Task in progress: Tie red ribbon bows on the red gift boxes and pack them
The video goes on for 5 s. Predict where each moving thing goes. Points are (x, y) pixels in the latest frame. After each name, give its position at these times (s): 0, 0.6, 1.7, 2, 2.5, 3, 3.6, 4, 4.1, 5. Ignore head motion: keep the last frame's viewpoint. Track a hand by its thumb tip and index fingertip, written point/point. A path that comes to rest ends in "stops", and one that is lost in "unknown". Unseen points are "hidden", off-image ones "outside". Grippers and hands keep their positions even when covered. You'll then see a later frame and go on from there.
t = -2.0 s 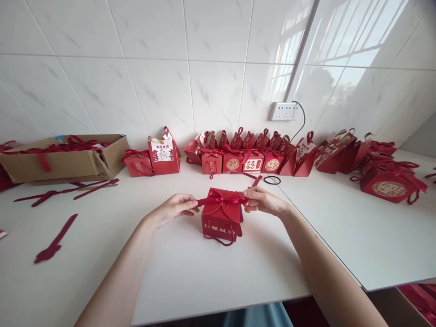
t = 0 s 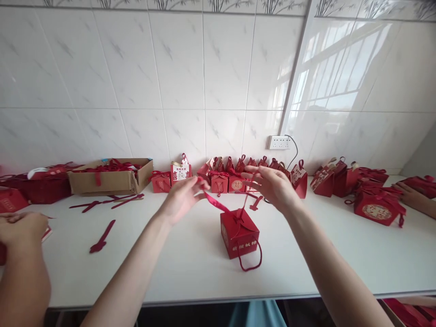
red square gift box: (239, 233) (243, 252) (243, 252) (243, 252) (243, 252) (246, 264) (241, 257) stops
red satin ribbon: (237, 216) (237, 225) (240, 227) (240, 230) (242, 237) (243, 238) (248, 236) (241, 234) stops
left hand: (198, 178)/(201, 183) (214, 196)/(211, 204) (236, 227)/(236, 229) (235, 226)/(236, 229) (235, 233)/(237, 236) (237, 240)/(239, 241) (232, 222)/(232, 223) (199, 215)/(194, 221) (196, 226)/(191, 234) (214, 231)/(206, 239)
right hand: (259, 167)/(257, 174) (246, 206)/(248, 212) (244, 226)/(242, 228) (244, 229)/(242, 231) (246, 235)/(244, 237) (253, 243)/(253, 243) (306, 192)/(301, 192) (313, 189)/(309, 187) (310, 190)/(308, 196) (258, 238)/(273, 242)

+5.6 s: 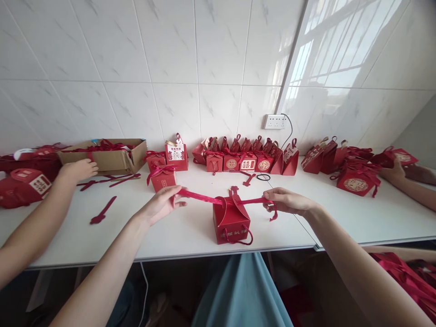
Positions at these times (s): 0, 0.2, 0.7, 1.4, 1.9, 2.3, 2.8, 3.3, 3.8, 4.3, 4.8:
red square gift box: (232, 221) (229, 221) (217, 224) (210, 226) (209, 225) (210, 225) (214, 230) (218, 228) stops
red satin ribbon: (230, 202) (228, 201) (224, 194) (213, 167) (216, 153) (218, 157) (213, 173) (213, 179) (218, 176) (218, 208) (219, 213)
left hand: (183, 187)/(181, 192) (178, 175)/(178, 180) (185, 153)/(191, 162) (199, 154)/(197, 149) (217, 157)/(217, 152) (221, 154)/(220, 161) (216, 157)/(215, 160) (219, 174)/(225, 175) (198, 170)/(198, 169) (166, 204)/(161, 207) (194, 215)/(191, 215)
right hand: (264, 195)/(270, 203) (268, 182)/(265, 187) (244, 174)/(244, 176) (227, 160)/(227, 169) (220, 154)/(220, 165) (222, 145)/(222, 150) (222, 177)/(218, 183) (220, 178)/(219, 174) (236, 165)/(242, 154) (274, 197)/(278, 185) (248, 212)/(246, 214)

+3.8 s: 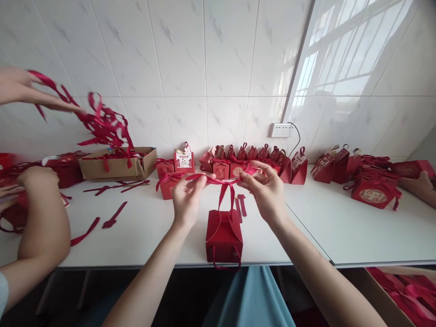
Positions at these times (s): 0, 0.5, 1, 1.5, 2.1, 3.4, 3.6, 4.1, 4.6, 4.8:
red satin ribbon: (225, 183) (225, 215) (226, 221) (226, 223) (225, 225) (223, 219) stops
left hand: (207, 177)/(207, 177) (174, 210)/(170, 213) (201, 222)/(198, 222) (208, 219)/(193, 230) (207, 225)/(200, 239) (214, 217)/(221, 223) (221, 211)/(228, 215) (224, 208)/(223, 210) (220, 223)/(223, 223) (224, 227)/(226, 228)
right hand: (243, 173)/(249, 162) (282, 206)/(286, 194) (256, 221)/(253, 223) (242, 220)/(249, 234) (247, 224)/(252, 233) (226, 217)/(223, 215) (227, 217)/(224, 220) (224, 219)/(232, 216) (229, 218)/(232, 218) (230, 218)/(233, 218)

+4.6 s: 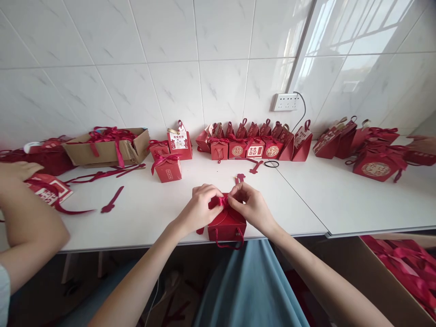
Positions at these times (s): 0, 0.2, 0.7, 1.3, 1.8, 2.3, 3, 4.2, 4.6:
left hand: (219, 204)/(222, 204) (223, 207)/(225, 209) (228, 202)/(231, 208) (225, 196)/(229, 203) (216, 195)/(217, 206) (217, 205)/(214, 214) (214, 210)/(212, 216) (207, 199)/(207, 209) (216, 189)/(216, 191)
right hand: (228, 199)/(232, 198) (229, 198)/(232, 199) (230, 197)/(231, 199) (229, 203)/(228, 207) (240, 200)/(235, 204) (249, 206)/(237, 208) (233, 210)/(242, 218) (245, 197)/(240, 211) (238, 188)/(238, 195)

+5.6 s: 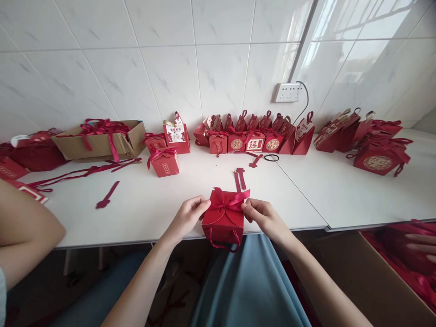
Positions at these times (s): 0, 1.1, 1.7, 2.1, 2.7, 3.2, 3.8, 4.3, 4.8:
red square gift box: (223, 218) (230, 214) (231, 214) (235, 210) (233, 212) (233, 215) (232, 214) (233, 211) (232, 209)
red satin ribbon: (225, 204) (230, 203) (233, 202) (235, 202) (234, 209) (232, 211) (232, 202) stops
left hand: (211, 201)/(201, 213) (168, 193)/(182, 199) (210, 204)/(206, 219) (211, 227)/(209, 246) (225, 236)/(215, 254) (224, 240)/(218, 260) (221, 194)/(224, 197) (232, 201)/(231, 205) (230, 203)/(230, 206)
right hand: (241, 203)/(251, 219) (263, 193)/(267, 190) (235, 233)/(252, 188) (237, 228)/(256, 186) (238, 229)/(254, 189) (236, 234)/(253, 190) (229, 242)/(231, 225) (217, 226)/(214, 221) (219, 229)/(214, 229)

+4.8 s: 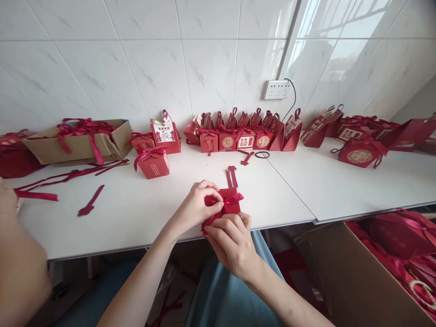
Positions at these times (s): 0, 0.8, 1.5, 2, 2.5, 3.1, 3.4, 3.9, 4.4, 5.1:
red square gift box: (223, 210) (224, 213) (224, 215) (223, 216) (223, 213) (224, 213) (226, 213) (232, 212) (257, 221) (262, 224)
red satin ribbon: (225, 202) (224, 203) (222, 203) (221, 202) (221, 202) (224, 202) (224, 202) (236, 213) (264, 230) (267, 232)
left hand: (221, 203)/(222, 206) (223, 202)/(222, 205) (211, 191)/(202, 204) (203, 195)/(199, 208) (208, 193)/(203, 207) (207, 191)/(200, 205) (211, 194)/(205, 206) (237, 233)/(240, 240) (260, 258)/(262, 268) (260, 248)/(264, 257)
right hand: (209, 231)/(205, 231) (241, 224)/(251, 243) (231, 186)/(242, 200) (239, 191)/(244, 205) (214, 237)/(208, 211) (217, 265)/(214, 266) (242, 233)/(257, 189) (236, 227)/(258, 190) (257, 233)/(296, 199) (263, 237)/(302, 206)

